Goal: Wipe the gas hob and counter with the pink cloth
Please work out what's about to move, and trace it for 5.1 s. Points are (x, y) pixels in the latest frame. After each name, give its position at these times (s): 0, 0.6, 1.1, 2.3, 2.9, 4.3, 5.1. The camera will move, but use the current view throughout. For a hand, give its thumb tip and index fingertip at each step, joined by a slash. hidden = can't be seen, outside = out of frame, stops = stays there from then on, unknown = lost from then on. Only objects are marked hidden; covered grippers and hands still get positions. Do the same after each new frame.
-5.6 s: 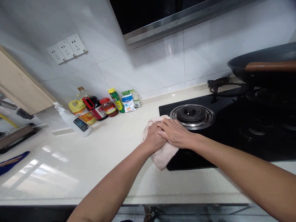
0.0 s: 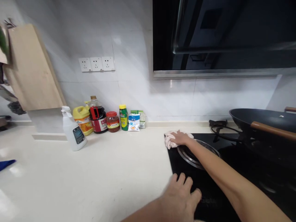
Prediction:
pink cloth: (175, 139) (197, 215) outside outside outside (150, 218) (155, 176)
left hand: outside/(199, 191) (189, 173)/(189, 179) (157, 200)/(157, 196) (120, 201)/(122, 191) (121, 200)/(120, 188) (125, 206)/(126, 183) (166, 161)/(162, 151)
right hand: (170, 141)/(169, 135) (199, 211)/(186, 195) outside outside/(141, 215) outside (160, 187)/(156, 173) (176, 169)/(174, 174)

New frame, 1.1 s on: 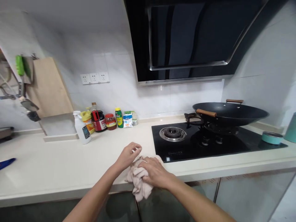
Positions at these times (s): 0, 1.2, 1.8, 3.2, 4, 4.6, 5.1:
pink cloth: (142, 177) (134, 170) (189, 169) (139, 162) (144, 150) (144, 132) (131, 144)
left hand: (140, 148)/(141, 150) (122, 161)/(122, 159) (122, 162)/(121, 158) (125, 162)/(125, 153) (151, 140)/(149, 136) (149, 127)/(146, 125) (136, 137)/(133, 134)
right hand: (144, 177)/(138, 168) (129, 175)/(134, 164) (194, 168)/(191, 160) (143, 147)/(142, 143) (151, 136)/(150, 140) (146, 150)/(148, 152) (150, 143)/(151, 146)

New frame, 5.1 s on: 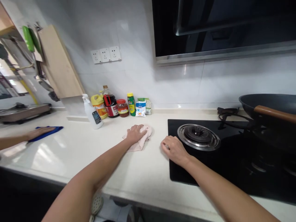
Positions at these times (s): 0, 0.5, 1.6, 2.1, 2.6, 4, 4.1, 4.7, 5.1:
pink cloth: (140, 138) (132, 189) (115, 197) (109, 194) (103, 192) (134, 194) (129, 191) (224, 211) outside
left hand: (146, 131)/(143, 126) (144, 177)/(145, 161) (124, 190)/(118, 176) unknown

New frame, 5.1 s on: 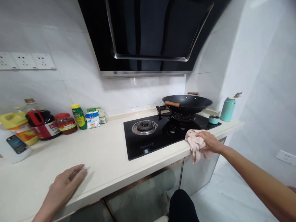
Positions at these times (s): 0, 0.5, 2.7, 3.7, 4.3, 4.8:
pink cloth: (196, 144) (144, 169) (155, 120) (126, 131) (136, 144) (155, 138)
left hand: (84, 170)/(83, 168) (84, 172)/(84, 169) (138, 156)/(139, 149) (127, 139)/(129, 137) (126, 140)/(128, 140) (129, 143)/(131, 143)
right hand: (200, 148)/(195, 137) (146, 167)/(142, 161) (150, 119)/(153, 119) (121, 136)/(122, 130) (128, 149)/(127, 140) (151, 138)/(150, 133)

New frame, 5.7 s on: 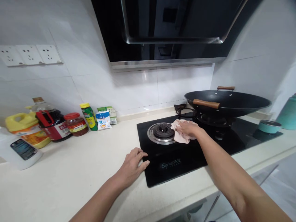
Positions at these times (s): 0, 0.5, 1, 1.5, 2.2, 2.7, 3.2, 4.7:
pink cloth: (182, 131) (180, 128) (164, 121) (148, 126) (159, 151) (183, 140) (138, 163) (142, 135)
left hand: (148, 161)/(149, 158) (148, 165)/(150, 158) (150, 166)/(150, 159) (149, 167)/(149, 158) (142, 153)/(143, 150) (144, 155)/(146, 152) (133, 145)/(137, 144) (141, 136)/(139, 129)
right hand: (177, 130)/(176, 127) (175, 126)/(176, 120) (160, 123)/(161, 121) (140, 131)/(145, 131) (160, 159)/(161, 157) (175, 143)/(177, 139) (133, 177)/(126, 167) (143, 133)/(143, 136)

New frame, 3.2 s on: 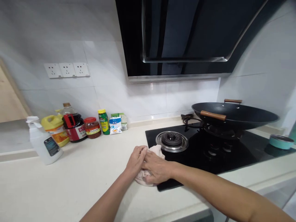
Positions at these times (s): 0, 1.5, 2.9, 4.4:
pink cloth: (150, 166) (152, 141) (121, 146) (142, 139)
left hand: (146, 149)/(148, 148) (150, 142)/(149, 135) (122, 150)/(117, 145) (145, 138)/(141, 134)
right hand: (145, 179)/(139, 169) (154, 139)/(153, 141) (152, 144)/(151, 147) (152, 144)/(152, 146)

